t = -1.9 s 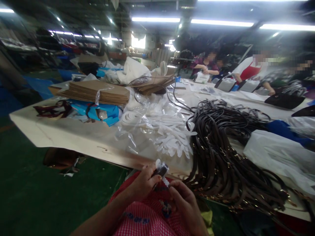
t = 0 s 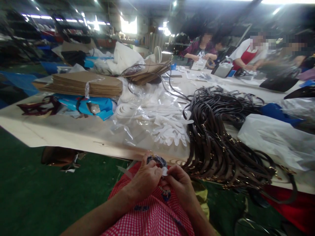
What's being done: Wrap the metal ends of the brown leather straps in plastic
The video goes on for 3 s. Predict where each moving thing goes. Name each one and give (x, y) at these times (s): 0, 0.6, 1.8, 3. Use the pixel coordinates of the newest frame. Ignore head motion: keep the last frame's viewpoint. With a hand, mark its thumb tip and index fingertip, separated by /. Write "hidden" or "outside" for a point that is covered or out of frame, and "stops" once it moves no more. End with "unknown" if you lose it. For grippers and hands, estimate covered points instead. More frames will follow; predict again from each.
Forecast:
coiled brown strap in clear plastic: (157, 163) (157, 166) hidden (206, 198)
white tie strip: (164, 172) (160, 175) hidden (209, 196)
right hand: (163, 174)/(168, 175) (162, 172)/(161, 176) (159, 185)/(152, 183) unknown

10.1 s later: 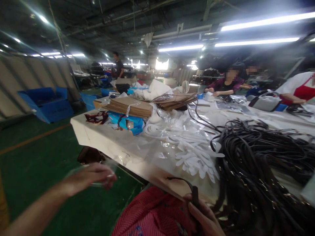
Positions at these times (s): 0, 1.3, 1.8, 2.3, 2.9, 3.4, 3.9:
brown leather strap with metal ends: (194, 194) hidden hidden (188, 181) (192, 183) (192, 184) (196, 185)
clear plastic sleeve: (98, 174) hidden hidden (163, 190) (170, 193) (172, 195) (167, 193)

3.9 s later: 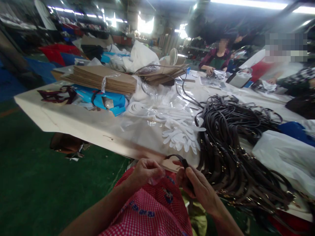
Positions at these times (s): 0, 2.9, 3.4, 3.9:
brown leather strap with metal ends: (185, 165) (209, 196) (208, 190) (202, 185)
clear plastic sleeve: (156, 178) (158, 188) (160, 187) (165, 183)
left hand: (165, 171)/(163, 175) (165, 186)/(166, 186) (168, 182)/(168, 182) (176, 179)/(176, 181)

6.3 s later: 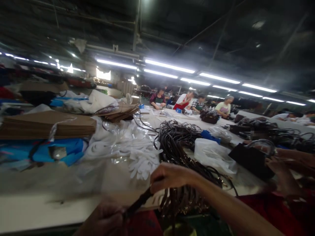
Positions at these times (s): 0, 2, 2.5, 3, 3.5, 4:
brown leather strap with metal ends: (142, 200) (144, 185) (119, 197) (131, 196) (133, 188) (135, 189)
clear plastic sleeve: hidden outside outside (115, 222) (122, 211) (126, 212)
right hand: (153, 194)/(156, 195) (163, 161)/(165, 163) (128, 185)/(130, 182) (136, 179)/(141, 182) (135, 177)/(140, 180) (135, 181)/(139, 186)

